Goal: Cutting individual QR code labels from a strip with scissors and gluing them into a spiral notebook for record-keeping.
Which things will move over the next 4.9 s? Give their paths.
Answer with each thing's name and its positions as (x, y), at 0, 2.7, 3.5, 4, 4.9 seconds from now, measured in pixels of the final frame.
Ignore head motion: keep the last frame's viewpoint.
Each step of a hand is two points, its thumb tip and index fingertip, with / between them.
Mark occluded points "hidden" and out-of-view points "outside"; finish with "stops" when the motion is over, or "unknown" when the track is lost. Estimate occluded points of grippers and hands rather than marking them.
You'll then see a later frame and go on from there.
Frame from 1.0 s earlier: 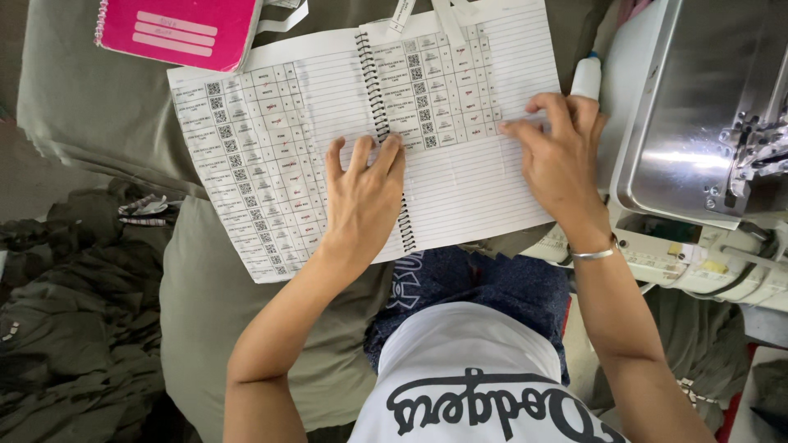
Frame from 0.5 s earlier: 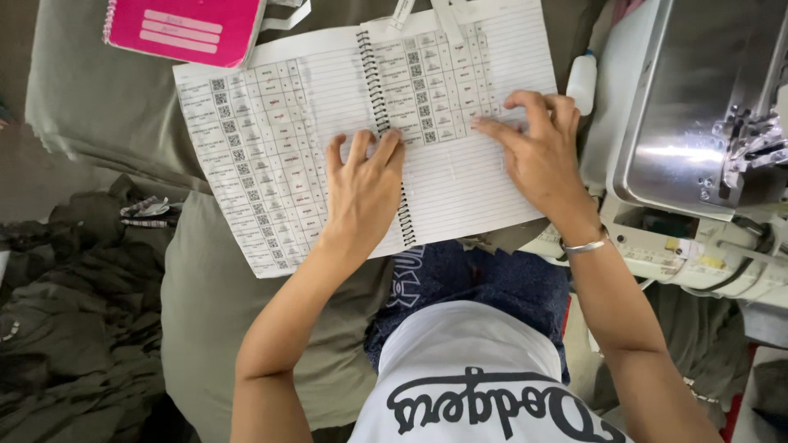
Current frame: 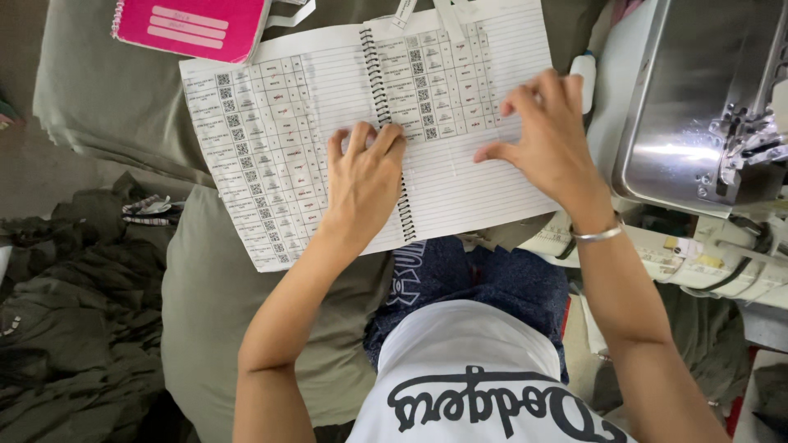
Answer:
thread snips with red and blue handles: hidden hidden (628, 209) (636, 208) (597, 226)
long QR label strip: hidden (562, 250) (515, 168) (611, 201) (537, 217)
left hand: (383, 162)/(399, 154) (570, 229)/(567, 208) (492, 155)/(487, 138) (506, 197)/(481, 134) (536, 235)/(551, 225)

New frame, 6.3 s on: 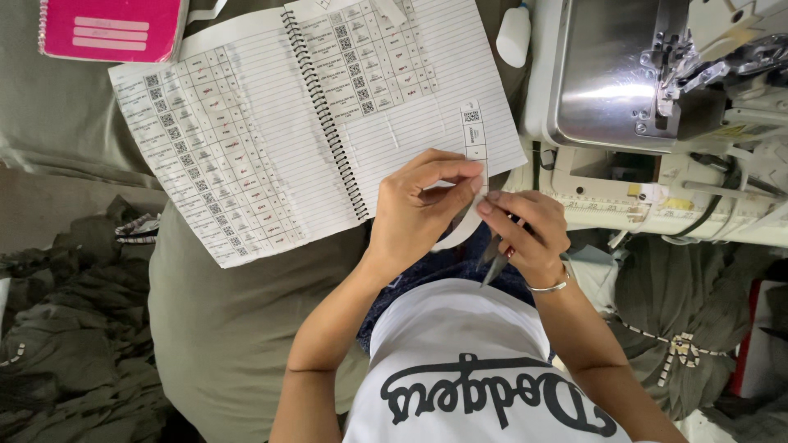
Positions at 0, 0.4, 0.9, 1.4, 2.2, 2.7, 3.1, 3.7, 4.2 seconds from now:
thread snips with red and blue handles: (506, 250) (511, 234) (520, 209) (503, 227) hidden hidden (516, 170) (551, 190) (570, 185)
long QR label strip: (479, 187) (479, 191) (475, 182) (475, 197) outside outside outside hidden hidden
single QR code label: hidden hidden hidden (437, 146) (376, 159) (376, 136) (444, 138) (465, 141) (461, 182)
left hand: (479, 184)/(480, 171) (482, 186)/(483, 170) (475, 177)/(465, 168) (470, 182)/(424, 161) (396, 189)/(355, 172) (408, 181)/(385, 165) (459, 175)/(448, 152) (465, 174)/(459, 139) (444, 183)/(439, 167)
right hand: (495, 234)/(482, 216) (485, 197)/(486, 199) (488, 187)/(492, 187) (483, 193)/(485, 196) outside outside (466, 200)/(483, 185) (490, 215)/(513, 199) (518, 213)/(536, 191)

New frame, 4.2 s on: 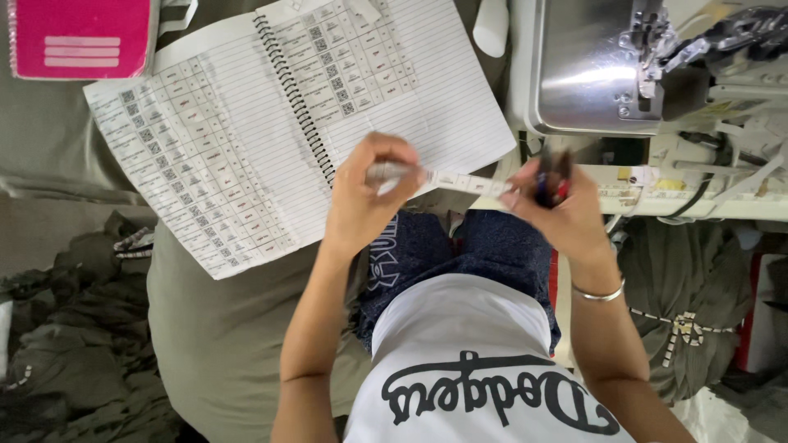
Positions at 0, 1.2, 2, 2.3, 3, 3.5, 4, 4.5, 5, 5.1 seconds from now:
thread snips with red and blue handles: (553, 176) (476, 211) (477, 214) (480, 211) (480, 210) (483, 205) (482, 207) (484, 202) stops
single QR code label: (443, 180) (438, 137) (446, 141) (452, 146) (452, 150) (455, 157) (456, 158) (461, 170) (465, 175) (465, 176)
left hand: (424, 182)/(418, 167) (453, 191)/(448, 161) (462, 198)/(457, 168) (464, 199)/(461, 172) (466, 196)/(463, 167) (472, 203)/(466, 173) (466, 193)/(463, 164) (471, 201)/(465, 171) (475, 207)/(470, 177) (476, 205)/(471, 175)
right hand: (504, 206)/(520, 184) (487, 212)/(463, 232) (487, 212)/(466, 234) (489, 210)/(469, 234) (489, 213)/(470, 233) (491, 212)/(469, 230) (491, 214)/(471, 233) (493, 213)/(468, 224) (493, 211)/(477, 232) (493, 212)/(479, 235)

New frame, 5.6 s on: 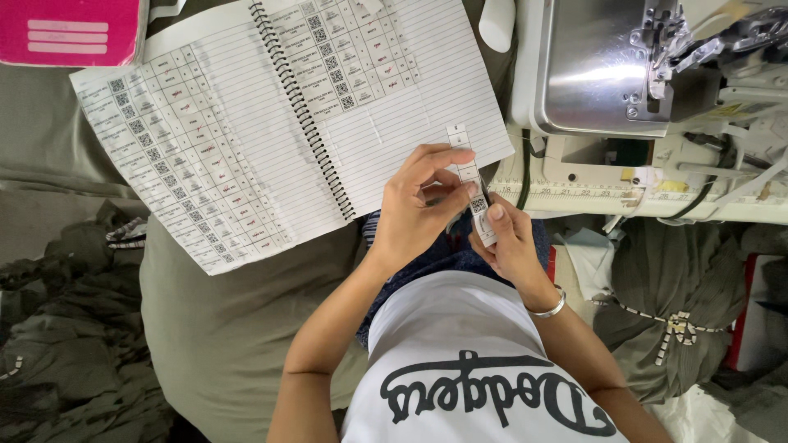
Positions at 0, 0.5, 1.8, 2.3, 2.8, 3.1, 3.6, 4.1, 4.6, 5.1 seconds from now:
thread snips with red and blue handles: (488, 199) (488, 199) (491, 192) (492, 194) (497, 193) (533, 204) (629, 249) (621, 238) (578, 203) (528, 218)
single QR code label: (472, 185) (476, 194) (482, 206) (481, 208) (490, 211) (505, 210) (583, 240) (536, 197) (488, 168) (496, 141)
left hand: (474, 192)/(470, 161) (478, 193)/(472, 162) (483, 200)/(478, 171) (481, 190)/(478, 168) (488, 196)/(482, 175) (505, 215)/(501, 190) (559, 248)/(568, 238) (548, 223)/(550, 197) (518, 210)/(510, 186) (510, 195)/(502, 166)
right hand: (495, 211)/(479, 234) (498, 212)/(474, 228) (499, 209)/(482, 232) (501, 210)/(481, 231) (505, 209)/(483, 229) (541, 201)/(518, 211) (585, 242)/(605, 243) (567, 216)/(584, 231) (519, 209)/(551, 214) (544, 216)/(503, 225)

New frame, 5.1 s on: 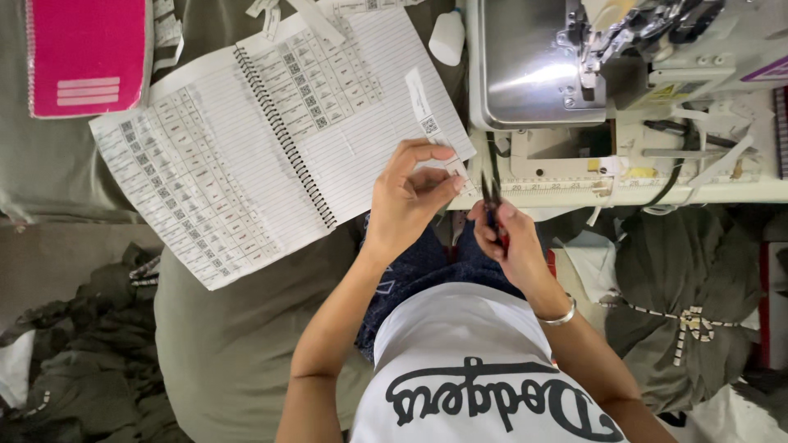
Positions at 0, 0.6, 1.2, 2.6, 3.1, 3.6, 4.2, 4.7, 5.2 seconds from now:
single QR code label: (441, 139) (445, 144) (449, 143) (454, 145) (461, 148) (467, 154) (470, 163) stops
left hand: (460, 186)/(450, 161) (461, 192)/(454, 164) (466, 193)/(460, 164) (469, 193)/(464, 164) (476, 200)/(471, 171) (480, 206)/(475, 178) (477, 193)/(472, 160) stops
right hand: (507, 207)/(473, 221) (491, 212)/(471, 234) (496, 214)/(475, 237) (495, 216)/(479, 240) (497, 213)/(479, 238) (499, 210)/(478, 230) (498, 215)/(480, 234) (499, 217)/(473, 221) (499, 217)/(476, 227)

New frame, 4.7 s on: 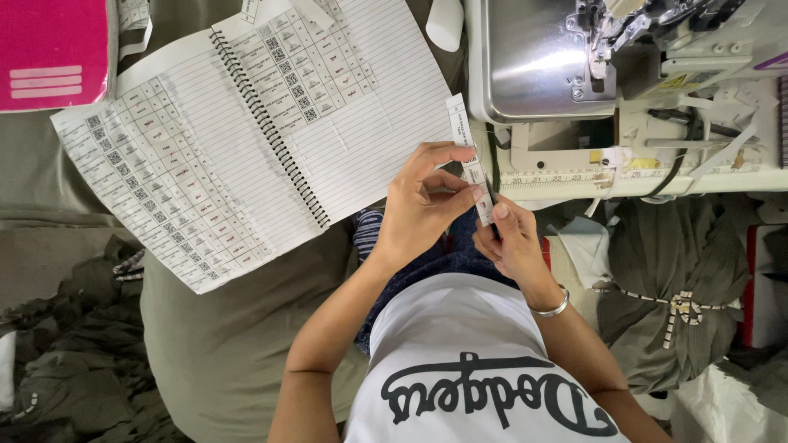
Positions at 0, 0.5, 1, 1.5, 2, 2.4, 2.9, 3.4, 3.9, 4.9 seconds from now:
single QR code label: (470, 160) (472, 164) (472, 173) (478, 180) (481, 186) (473, 187) (484, 197) (487, 190) (415, 186) (557, 196)
left hand: (479, 195)/(472, 162) (481, 190)/(476, 159) (480, 195)/(473, 161) (483, 205)/(479, 172) (486, 214)/(484, 178) (478, 191)/(474, 170) (485, 196)/(479, 173) (485, 191)/(479, 170) (417, 192)/(406, 171) (558, 196)/(561, 184)
right hand: (500, 211)/(473, 215) (499, 211)/(476, 221) (499, 212)/(475, 212) (500, 210)/(477, 215) (514, 198)/(488, 217) (503, 209)/(483, 231) (505, 213)/(478, 214) (511, 207)/(487, 219) (452, 206)/(454, 191) (561, 223)/(560, 209)

